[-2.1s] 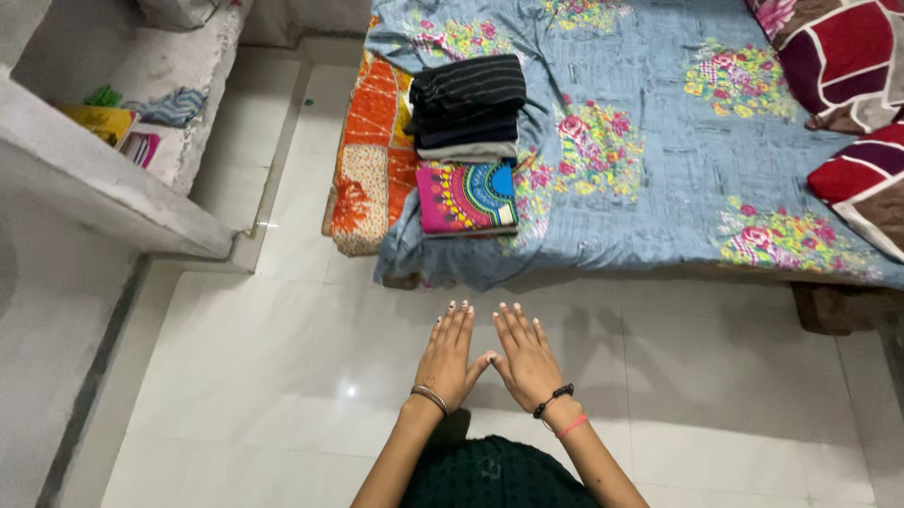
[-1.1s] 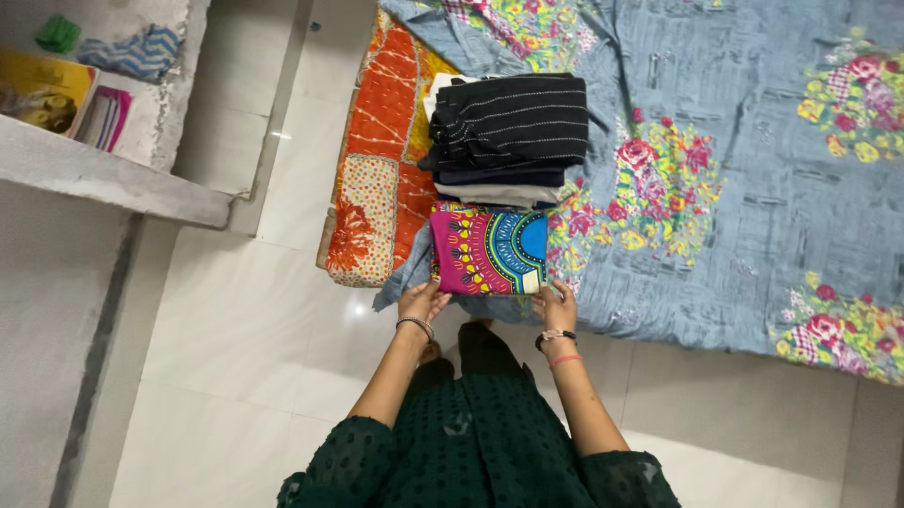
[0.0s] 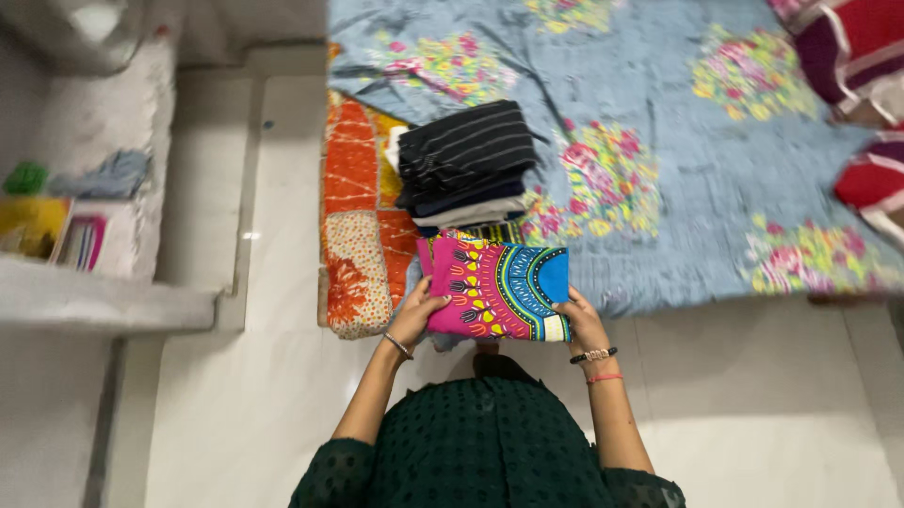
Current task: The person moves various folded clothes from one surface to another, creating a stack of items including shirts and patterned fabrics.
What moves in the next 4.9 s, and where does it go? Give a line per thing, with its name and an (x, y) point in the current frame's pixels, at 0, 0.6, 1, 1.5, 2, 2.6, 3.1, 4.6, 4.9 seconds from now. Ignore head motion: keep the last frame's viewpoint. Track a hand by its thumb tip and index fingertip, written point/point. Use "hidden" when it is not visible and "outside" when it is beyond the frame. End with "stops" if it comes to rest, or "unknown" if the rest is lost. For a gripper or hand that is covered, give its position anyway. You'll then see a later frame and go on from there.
pink and blue patterned folded cloth: (496, 288) (651, 403) outside outside outside hidden hidden hidden hidden
left hand: (447, 299)/(446, 273) (571, 374)/(585, 347) outside outside outside outside unknown
right hand: (555, 306)/(549, 282) (698, 465)/(702, 427) outside outside outside outside unknown

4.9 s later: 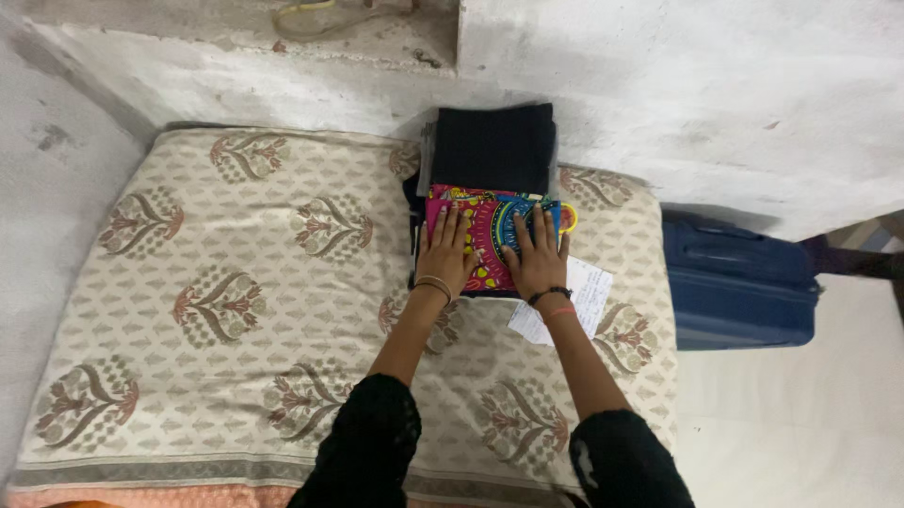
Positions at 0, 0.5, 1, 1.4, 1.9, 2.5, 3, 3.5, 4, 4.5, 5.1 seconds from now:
pink and blue patterned folded cloth: (492, 241) (501, 209) stops
left hand: (478, 252)/(462, 211) (478, 361)/(460, 323) outside/(450, 507) outside outside outside outside outside outside outside outside
right hand: (503, 247)/(518, 213) (480, 353)/(482, 309) outside/(489, 465) outside outside outside outside outside outside outside outside

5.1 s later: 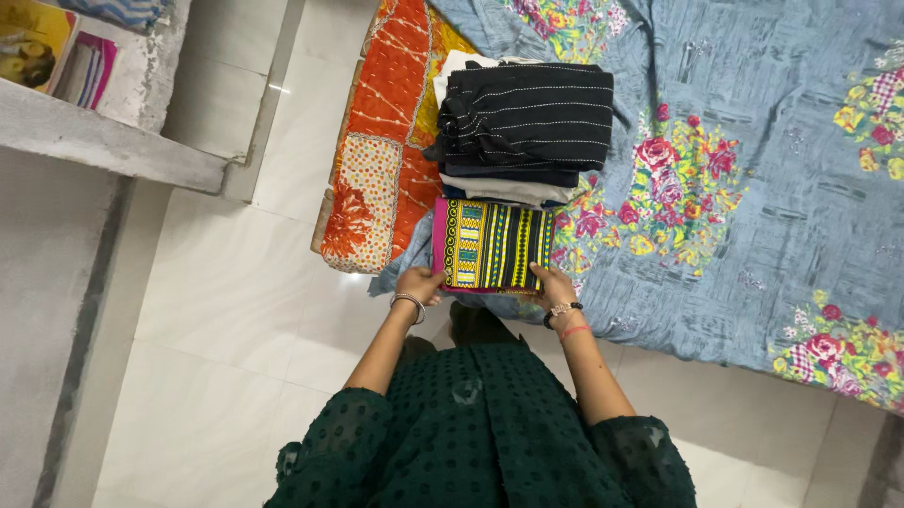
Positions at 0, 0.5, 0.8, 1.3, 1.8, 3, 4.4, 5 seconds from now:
yellow and black striped folded cloth: (493, 246) (509, 265) (524, 276) (611, 360) outside outside outside hidden
left hand: (447, 273)/(441, 285) (453, 273)/(456, 272) (461, 275)/(471, 274) (538, 325)/(545, 320) outside/(703, 500) outside outside unknown
right hand: (534, 265)/(531, 270) (556, 289)/(556, 269) (574, 302)/(574, 275) (661, 407)/(668, 373) outside outside outside unknown

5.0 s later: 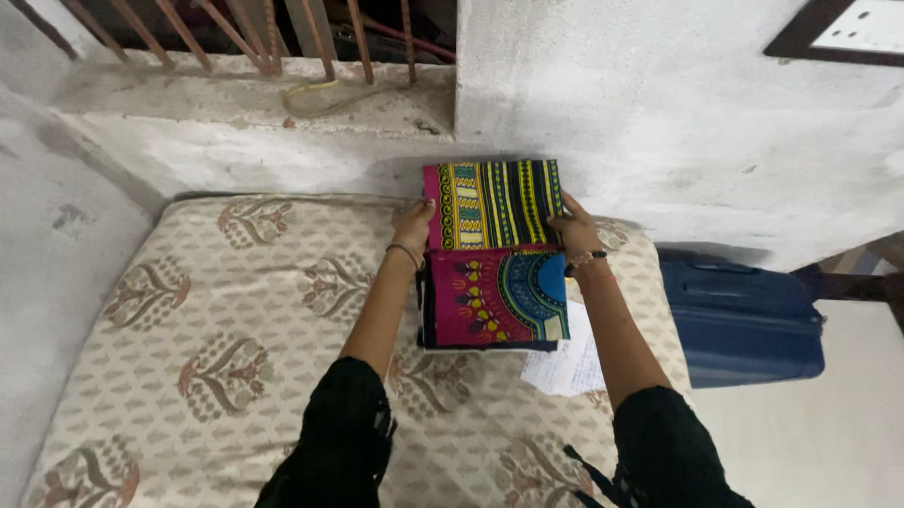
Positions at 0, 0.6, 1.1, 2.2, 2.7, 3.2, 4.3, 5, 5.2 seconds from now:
left hand: (435, 198)/(440, 205) (439, 220)/(428, 193) (443, 425)/(411, 384) outside outside outside outside outside outside
right hand: (550, 221)/(554, 190) (526, 226)/(545, 192) (451, 421)/(447, 369) outside outside outside unknown

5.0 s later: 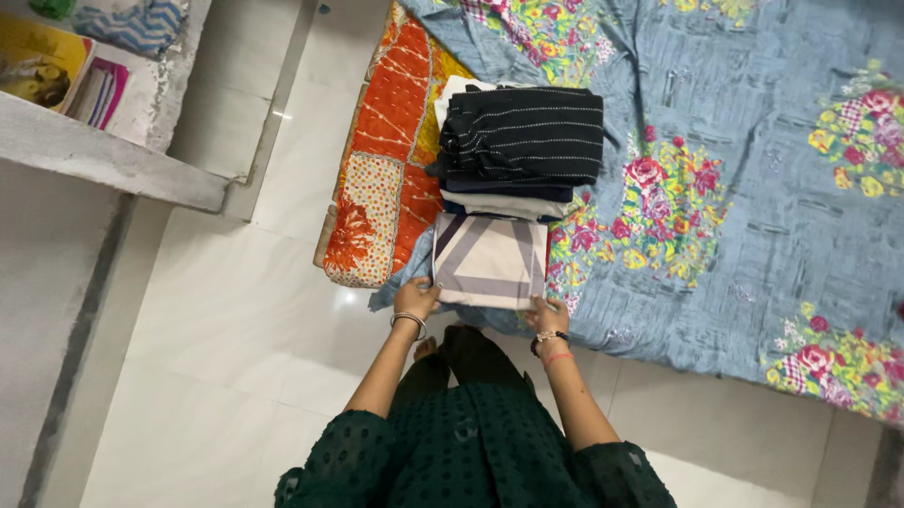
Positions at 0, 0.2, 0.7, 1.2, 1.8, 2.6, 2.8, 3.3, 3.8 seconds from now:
beige folded cloth with grey stripes: (490, 260) (482, 272) (499, 277) (580, 371) outside outside outside hidden hidden
left hand: (438, 285)/(427, 278) (443, 286)/(441, 283) (444, 291)/(448, 266) (502, 378)/(515, 323) outside outside outside outside outside
right hand: (534, 294)/(545, 294) (528, 289)/(528, 294) (552, 300)/(554, 278) (630, 420)/(646, 387) outside outside outside outside unknown

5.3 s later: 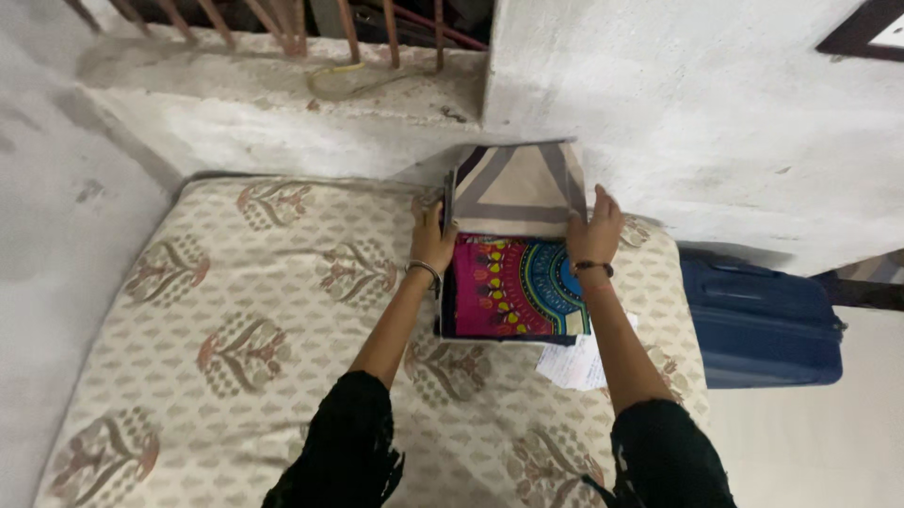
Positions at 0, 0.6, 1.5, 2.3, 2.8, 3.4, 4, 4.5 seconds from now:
left hand: (455, 223)/(443, 201) (454, 450)/(415, 414) outside outside outside unknown
right hand: (576, 214)/(600, 185) (449, 446)/(442, 394) outside outside outside unknown

